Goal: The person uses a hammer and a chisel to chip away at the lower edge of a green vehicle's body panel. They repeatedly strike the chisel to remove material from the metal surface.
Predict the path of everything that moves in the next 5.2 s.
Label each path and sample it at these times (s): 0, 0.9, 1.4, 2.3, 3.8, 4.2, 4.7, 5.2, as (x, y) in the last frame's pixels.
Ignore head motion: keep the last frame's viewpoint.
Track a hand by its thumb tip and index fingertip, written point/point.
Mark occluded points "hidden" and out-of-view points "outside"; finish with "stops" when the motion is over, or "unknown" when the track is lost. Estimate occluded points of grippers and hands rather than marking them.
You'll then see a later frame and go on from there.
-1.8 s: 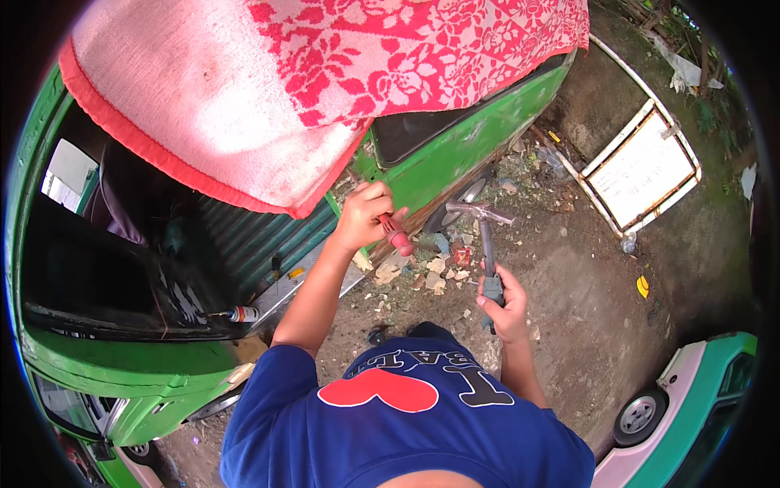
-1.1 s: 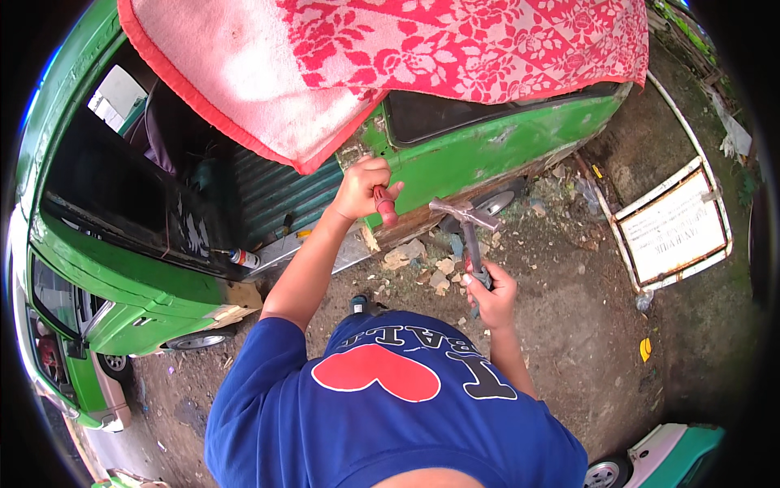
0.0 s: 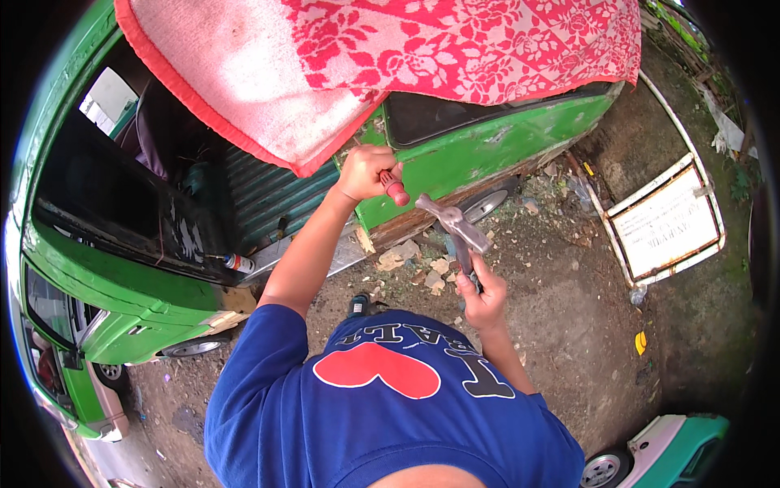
red-handled chisel: (388, 181) (398, 187) (395, 179) (403, 176) (437, 144) (438, 138) (425, 145) (439, 150)
metal hammer with grey grip: (463, 254) (479, 233) (476, 231) (490, 227) (513, 205) (495, 192) (524, 191) (518, 203)
left hand: (401, 169)/(380, 172) (407, 171)/(390, 176) (404, 164)/(389, 169) (415, 163)/(397, 166) (439, 150)/(431, 146) (437, 142)/(434, 141) (421, 150)/(418, 149) (439, 156)/(430, 154)
right hand: (459, 277)/(462, 261) (469, 261)/(477, 234) (467, 258)/(475, 231) (476, 256)/(485, 228) (506, 223)/(516, 200) (494, 211)/(501, 191) (515, 210)/(524, 188) (512, 221)/(520, 202)

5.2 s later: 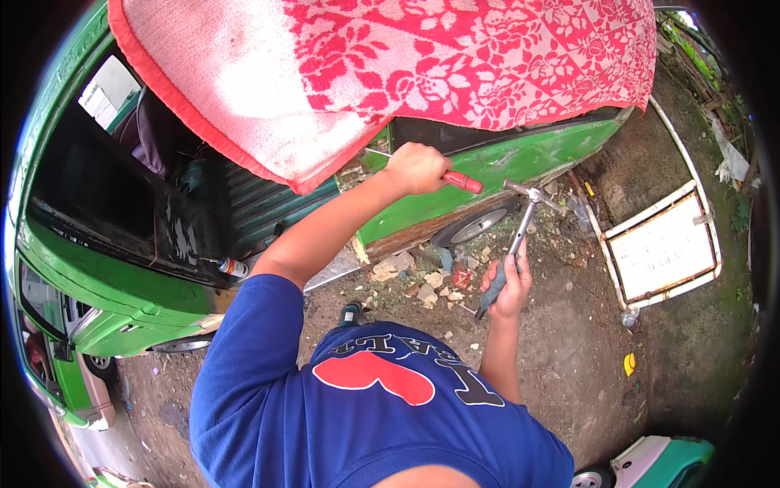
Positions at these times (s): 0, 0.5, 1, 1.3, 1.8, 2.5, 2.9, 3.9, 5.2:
red-handled chisel: (444, 174) (445, 175) (445, 165) (447, 161) (445, 157) (445, 152) (447, 149) (430, 179) (324, 283)
metal hammer with grey grip: (519, 235) (517, 237) (523, 226) (519, 224) (523, 226) (517, 212) (510, 203) (510, 233) (492, 297)
left hand: (443, 181)/(433, 178) (440, 178)/(435, 178) (443, 169)/(438, 166) (444, 166)/(441, 164) (441, 161)/(436, 160) (443, 154)/(437, 154) (440, 152)/(436, 152) (438, 176)/(429, 174) (344, 270)/(340, 267)
right hand: (512, 255)/(521, 234) (509, 257)/(518, 235) (515, 240)/(518, 218) (505, 241)/(508, 219) (519, 239)/(521, 220) (513, 223)/(518, 203) (507, 215)/(511, 197) (503, 250)/(511, 229) (491, 315)/(484, 303)

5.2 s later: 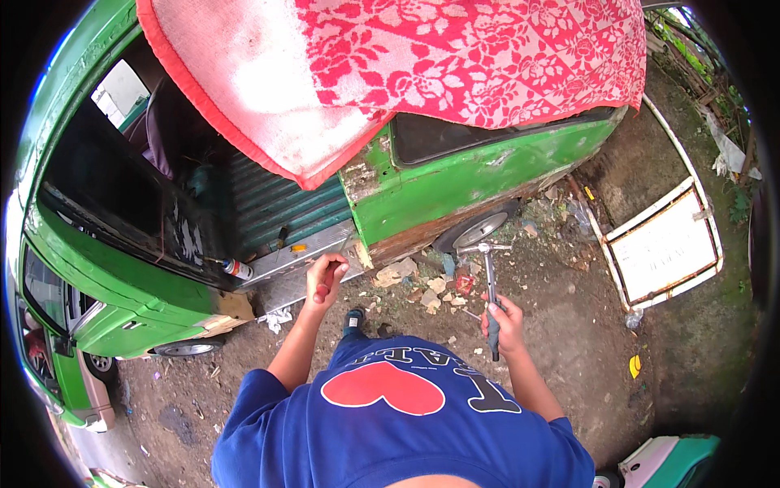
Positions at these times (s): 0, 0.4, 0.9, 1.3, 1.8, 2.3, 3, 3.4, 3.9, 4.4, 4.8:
red-handled chisel: (327, 278) (332, 287) (333, 222) (340, 176) (351, 146) (345, 139) (376, 167) (375, 162) (353, 161) (365, 128) (356, 140)
metal hammer with grey grip: (491, 288) (491, 294) (487, 271) (491, 261) (483, 254) (488, 271) (419, 260) (385, 253) (438, 256) (441, 258) (443, 268)
left hand: (347, 265)/(343, 263) (352, 275)/(351, 270) (363, 212)/(348, 215) (368, 173)/(354, 169) (371, 147)/(365, 140) (367, 142)/(367, 136) (384, 170)/(384, 157) (382, 159)/(381, 153) (371, 158)/(367, 153) (378, 138)/(378, 134) (374, 147)/(371, 142)
right hand: (491, 305)/(484, 295) (490, 309)/(483, 301) (486, 285)/(477, 278) (488, 274)/(482, 267) (481, 268)/(473, 261) (485, 285)/(479, 277) (410, 290)/(421, 263) (379, 282)/(387, 254) (419, 284)/(440, 260) (428, 285)/(445, 260) (430, 295)/(449, 271)

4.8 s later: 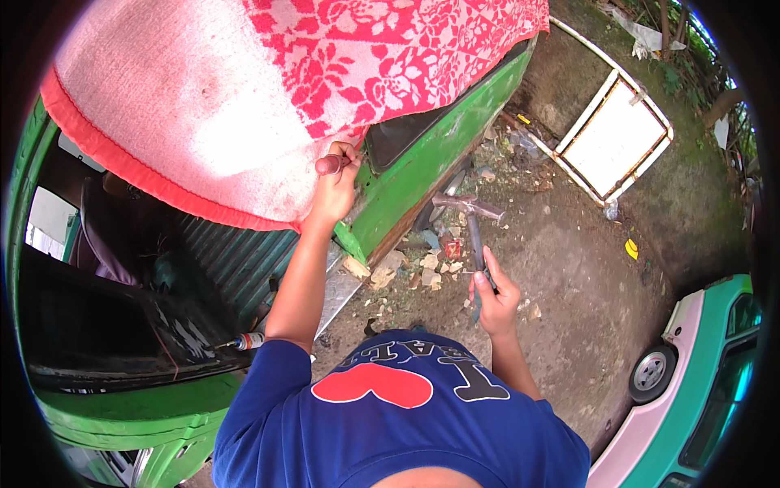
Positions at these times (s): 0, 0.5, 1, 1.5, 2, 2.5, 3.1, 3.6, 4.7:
red-handled chisel: (336, 162) (342, 159) (349, 156) (344, 148) (342, 145) (351, 134) (349, 193) (363, 220) (367, 212)
metal hammer with grey grip: (477, 248) (474, 250) (425, 228) (455, 188) (456, 196) (445, 193) (464, 196) (471, 219) (439, 294)
left hand: (357, 162)/(352, 159) (360, 159)/(357, 157) (368, 157)/(365, 157) (361, 154)/(357, 150) (358, 153)/(356, 149) (363, 145)/(364, 144) (365, 188)/(361, 186) (381, 201)/(371, 205) (392, 191)/(375, 196)
right hand: (476, 276)/(482, 247) (474, 280)/(480, 252) (432, 260)/(437, 226) (461, 233)/(468, 196) (460, 236)/(468, 200) (451, 231)/(456, 196) (468, 233)/(475, 201) (475, 251)/(478, 221) (435, 310)/(440, 289)

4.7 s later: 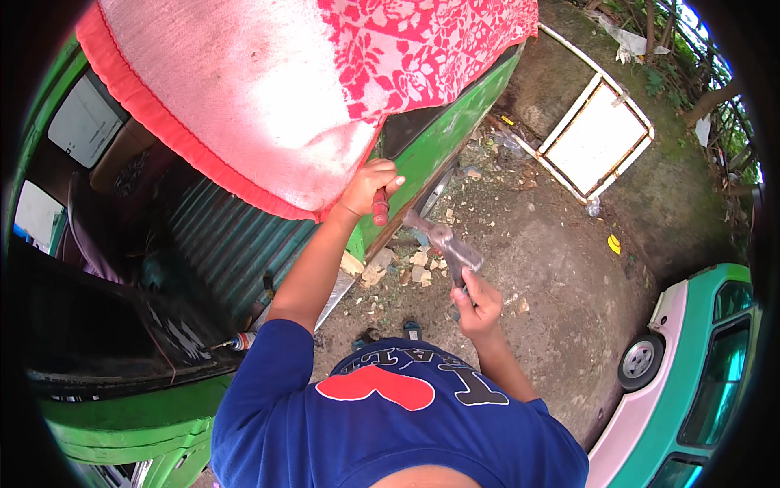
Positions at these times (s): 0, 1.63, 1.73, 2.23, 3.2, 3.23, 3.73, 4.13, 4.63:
red-handled chisel: (380, 200) (357, 220) (356, 223) (378, 228) (348, 185) (346, 183) (370, 180) (383, 166) (378, 152)
metal hammer with grey grip: (457, 273) (477, 261) (478, 254) (480, 243) (482, 232) (480, 231) (459, 233) (450, 242) (458, 201)
left hand: (405, 179)/(388, 185) (374, 214)/(370, 211) (369, 217)/(366, 216) (385, 229)/(385, 221) (369, 171)/(371, 169) (369, 169)/(370, 167) (388, 170)/(381, 170) (399, 158)/(388, 161) (394, 149)/(389, 150)
right hand: (453, 290)/(459, 267) (470, 284)/(479, 262) (474, 280)/(478, 260) (482, 273)/(480, 250) (482, 260)/(480, 240) (480, 260)/(479, 240) (458, 260)/(461, 241) (443, 264)/(448, 237) (459, 241)/(463, 208)

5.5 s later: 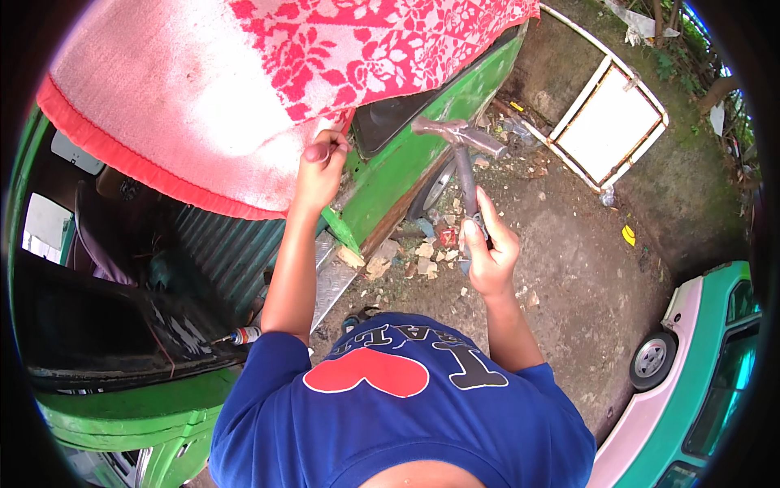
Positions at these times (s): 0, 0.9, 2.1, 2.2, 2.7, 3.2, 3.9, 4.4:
red-handled chisel: (323, 150) (316, 181) (325, 182) (327, 182) (333, 173) (321, 156) (317, 143) (334, 121)
metal hammer with grey grip: (468, 185) (463, 196) (435, 192) (437, 194) (381, 255) (359, 217) (394, 198) (399, 132)
left hand: (343, 147)/(346, 145) (336, 164)/(341, 160) (344, 161)/(349, 159) (345, 163)/(349, 161) (350, 155)/(354, 153) (343, 145)/(349, 146) (345, 135)/(348, 136) (352, 127)/(354, 129)
right hand: (465, 225)/(475, 191) (465, 228)/(470, 197) (440, 233)/(446, 196) (440, 235)/(447, 200) (418, 269)/(404, 255) (414, 253)/(385, 233) (415, 230)/(406, 194) (426, 191)/(421, 146)

